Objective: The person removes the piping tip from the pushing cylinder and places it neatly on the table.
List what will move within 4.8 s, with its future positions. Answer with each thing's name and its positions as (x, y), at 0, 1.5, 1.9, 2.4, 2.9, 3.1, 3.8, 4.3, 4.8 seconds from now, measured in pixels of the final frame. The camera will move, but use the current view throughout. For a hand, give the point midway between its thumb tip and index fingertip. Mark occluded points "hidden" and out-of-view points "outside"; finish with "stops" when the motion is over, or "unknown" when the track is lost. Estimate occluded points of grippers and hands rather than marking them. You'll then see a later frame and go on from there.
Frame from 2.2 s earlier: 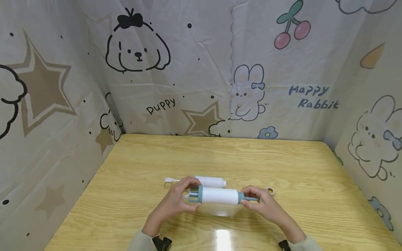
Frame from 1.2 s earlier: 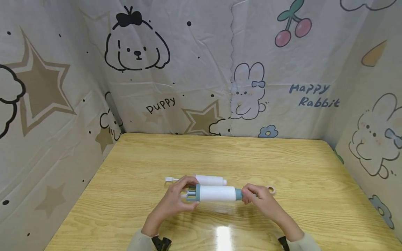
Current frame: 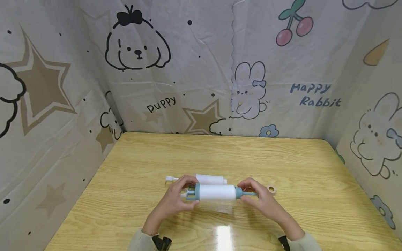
white piping cylinder with teal handle: (209, 192) (209, 193) (208, 193) (206, 194) (207, 199) (207, 200) (205, 202) stops
left hand: (199, 190) (198, 191) (197, 192) (195, 191) (196, 196) (197, 197) (195, 198) (193, 200) (194, 196)

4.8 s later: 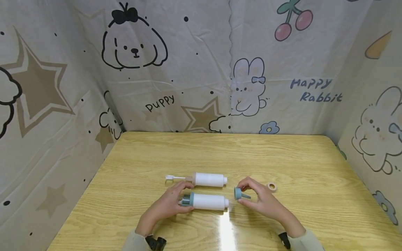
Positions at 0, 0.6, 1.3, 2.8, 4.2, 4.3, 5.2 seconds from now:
teal coupler ring: (237, 193) (233, 193) (225, 194) (221, 193) (222, 195) (222, 196) (229, 193)
long teal piping tip: (245, 196) (240, 196) (232, 197) (229, 196) (219, 196) (219, 196) (216, 194)
left hand: (194, 195) (205, 189) (221, 193) (218, 193) (219, 194) (219, 195) (215, 193)
right hand: (236, 192) (231, 193) (224, 194) (232, 196) (226, 194) stops

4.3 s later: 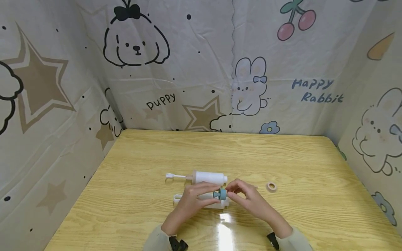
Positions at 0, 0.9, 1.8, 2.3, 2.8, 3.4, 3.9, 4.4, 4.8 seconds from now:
teal coupler ring: (223, 195) (229, 192) (247, 192) (256, 192) (266, 193) (279, 195) (277, 196) (278, 202) (280, 203)
long teal piping tip: (219, 195) (217, 193) (226, 192) (237, 193) (247, 193) (254, 196) stops
left hand: (219, 193) (215, 191) (224, 191) (235, 191) (245, 192) (252, 194) stops
right hand: (225, 191) (228, 190) (246, 190) (255, 190) (263, 191) (275, 193) (274, 195) (274, 201) (275, 202)

